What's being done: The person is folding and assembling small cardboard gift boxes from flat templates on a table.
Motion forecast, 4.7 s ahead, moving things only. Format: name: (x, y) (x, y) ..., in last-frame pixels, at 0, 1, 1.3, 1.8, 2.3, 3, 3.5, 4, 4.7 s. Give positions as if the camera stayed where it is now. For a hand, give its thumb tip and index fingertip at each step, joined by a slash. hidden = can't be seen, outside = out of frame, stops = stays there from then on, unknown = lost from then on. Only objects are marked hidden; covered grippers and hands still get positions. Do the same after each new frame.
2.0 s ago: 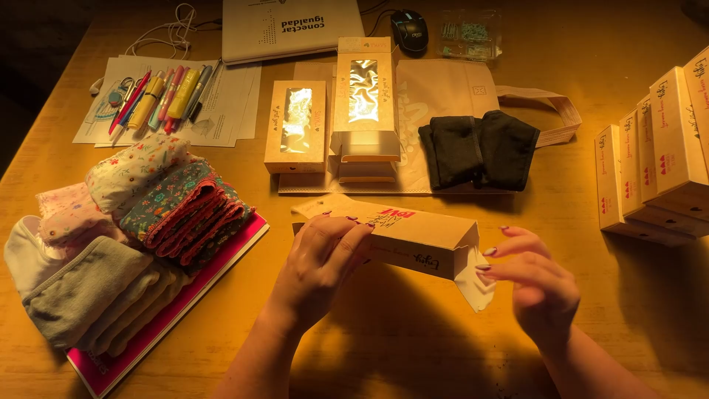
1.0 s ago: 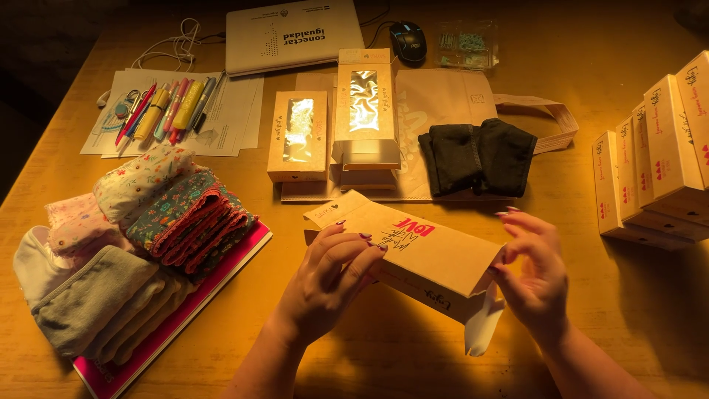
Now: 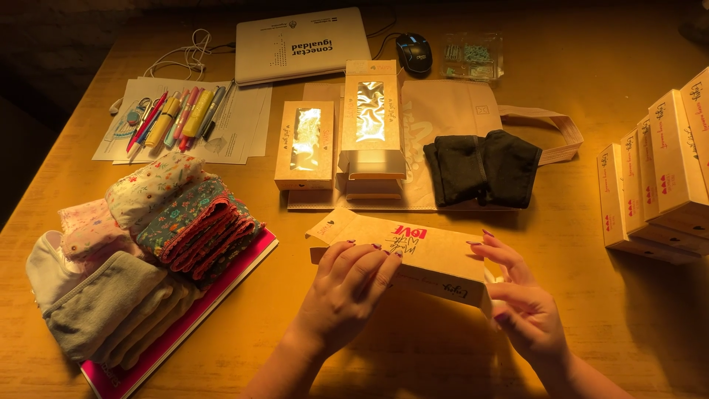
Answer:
cardboard gift box with window: (408, 257) (413, 269) (419, 268) (429, 273) (423, 256) (373, 103) stops
cardboard gift box with window: (306, 143) (306, 143) (306, 143) (306, 143) (306, 143) (306, 143) (303, 144) (286, 164) (290, 131)
left hand: (376, 273)/(399, 257) (380, 281)/(385, 259) (387, 279)/(383, 248) (396, 277)/(403, 271) (392, 265)/(403, 261) (373, 257)/(357, 268) (363, 281)/(346, 298) (365, 298)/(353, 309) (350, 303)/(341, 309)
right hand: (498, 309)/(476, 316) (483, 301)/(496, 251) (490, 285)/(498, 251) (445, 309)/(434, 284) (448, 292)/(449, 251) (386, 108)/(414, 92) (275, 219)/(270, 176) (285, 213)/(269, 203) (291, 201)/(294, 186)

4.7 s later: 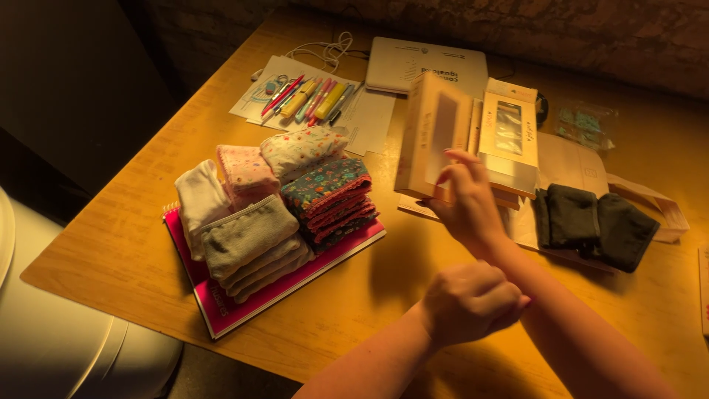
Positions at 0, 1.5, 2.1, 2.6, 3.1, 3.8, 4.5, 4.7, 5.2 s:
cardboard gift box with window: (435, 139) (575, 277) (578, 284) (568, 284) (564, 283) (550, 297) (562, 299) (559, 308) (558, 289)
left hand: (527, 298)/(502, 303) (504, 268)/(511, 245) (507, 283)/(509, 249) (500, 284)/(506, 249) (513, 269)/(505, 251) (486, 250)/(472, 270) (511, 279)/(486, 280) (513, 290)/(503, 297) (516, 258)/(517, 248)
right hand: (428, 198)/(442, 186) (648, 288)/(658, 265) (662, 288)/(668, 266) (651, 287)/(652, 260) (647, 284)/(643, 263) (630, 290)/(621, 268) (646, 297)/(641, 273) (638, 298)/(628, 272) (634, 290)/(628, 267)

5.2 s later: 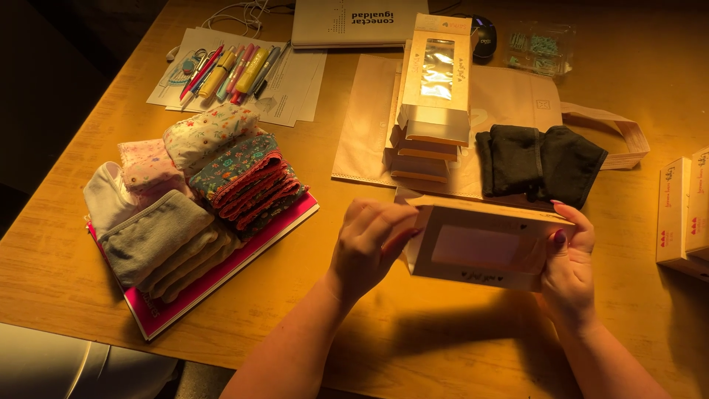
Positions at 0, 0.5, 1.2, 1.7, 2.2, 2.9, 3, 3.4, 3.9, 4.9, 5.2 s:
cardboard gift box with window: (484, 244) (477, 257) (513, 214) (512, 216) (512, 219) (472, 219) (464, 231) (462, 245) (452, 233) (443, 225) (457, 242)
left hand: (414, 224)/(413, 213) (406, 221)/(423, 224) (420, 232)/(415, 226) (417, 232)/(416, 234) (417, 236)/(436, 238) (395, 223)/(372, 190) (434, 271)/(414, 231) (437, 255)/(453, 244) (429, 245)/(452, 241) (430, 239)/(440, 225) (444, 259)/(456, 240)
right hand: (560, 235)/(558, 210) (552, 242)/(551, 216) (597, 220)/(598, 204) (593, 221)/(592, 204) (594, 223)/(588, 204) (524, 263)/(548, 236) (525, 280)/(549, 251) (513, 286)/(545, 272) (519, 287)/(540, 266) (531, 273)/(533, 260) (511, 293)/(512, 284)

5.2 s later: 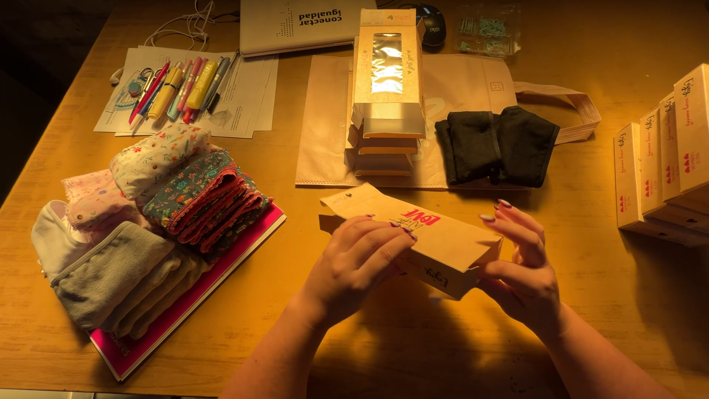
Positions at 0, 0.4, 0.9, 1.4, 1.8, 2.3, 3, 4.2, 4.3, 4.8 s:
cardboard gift box with window: (415, 238) (410, 232) (412, 236) (404, 231) (409, 232) (407, 219) (424, 245) (388, 41) (388, 49) (386, 49)
left hand: (404, 257)/(412, 237) (396, 249)/(402, 230) (406, 260)/(416, 240) (398, 250)/(419, 240) (412, 256)/(430, 250) (362, 240)/(355, 205) (379, 231)/(382, 204) (364, 226)/(377, 218) (364, 228)/(378, 221) (376, 232)/(388, 229)
right hand: (473, 282)/(475, 272) (494, 250)/(508, 237) (486, 246)/(503, 241) (480, 293)/(473, 275) (466, 279)/(471, 280) (478, 275)/(478, 209) (451, 278)/(443, 226) (404, 42)/(428, 53) (409, 49)/(425, 34) (661, 81)/outside

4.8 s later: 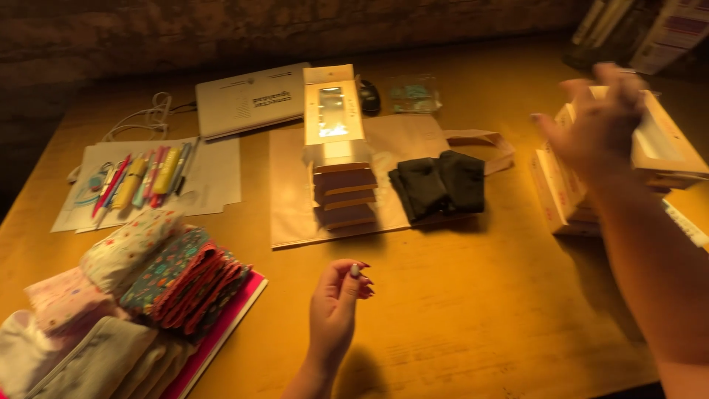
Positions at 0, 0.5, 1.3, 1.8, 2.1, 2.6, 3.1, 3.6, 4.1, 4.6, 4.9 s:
cardboard gift box with window: (659, 135) (638, 107) (416, 257) (426, 259) (421, 261) (423, 262) (426, 261) (429, 273) (426, 268) (420, 279) (421, 285)
left hand: (354, 272)/(364, 268) (349, 268)/(358, 266) (366, 273)/(343, 237) (363, 278)/(353, 250) (352, 276)/(345, 247) (349, 271)/(344, 280) (340, 270)/(340, 278) (363, 290)/(363, 299) (366, 285)/(348, 297) (349, 273)/(343, 257) (349, 273)/(359, 270)
right hand: (540, 116)/(567, 87) (621, 154)/(675, 92) (472, 253)/(461, 211) (473, 245)/(465, 211) (472, 251)/(462, 214) (476, 248)/(465, 213) (482, 243)/(467, 214) (481, 244)/(461, 216) (477, 244)/(461, 215) (470, 248)/(453, 222) (473, 252)/(457, 223)

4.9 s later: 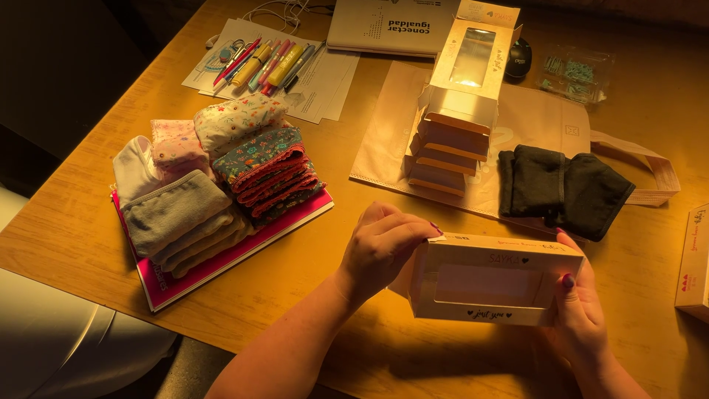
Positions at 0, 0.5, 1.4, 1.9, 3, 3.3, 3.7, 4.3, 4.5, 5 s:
cardboard gift box with window: (492, 280) (538, 241) (513, 249) (494, 264) (492, 258) (487, 255) (481, 243) (495, 273) (489, 258) (478, 267)
left hand: (425, 231)/(436, 233) (430, 236)/(435, 239) (447, 254)/(450, 224) (446, 248)/(473, 246) (450, 246)/(465, 237) (445, 243)/(462, 235) (439, 234)/(457, 225) (458, 258)/(472, 251) (449, 247)/(463, 237) (453, 253)/(470, 247)
right hand: (569, 276)/(562, 237) (619, 265)/(622, 233) (548, 298)/(583, 273) (550, 319)/(592, 300) (551, 325)/(597, 299) (589, 316)/(571, 311) (606, 330)/(572, 306) (563, 326)/(553, 328) (577, 319)/(564, 296) (545, 296)/(549, 300)

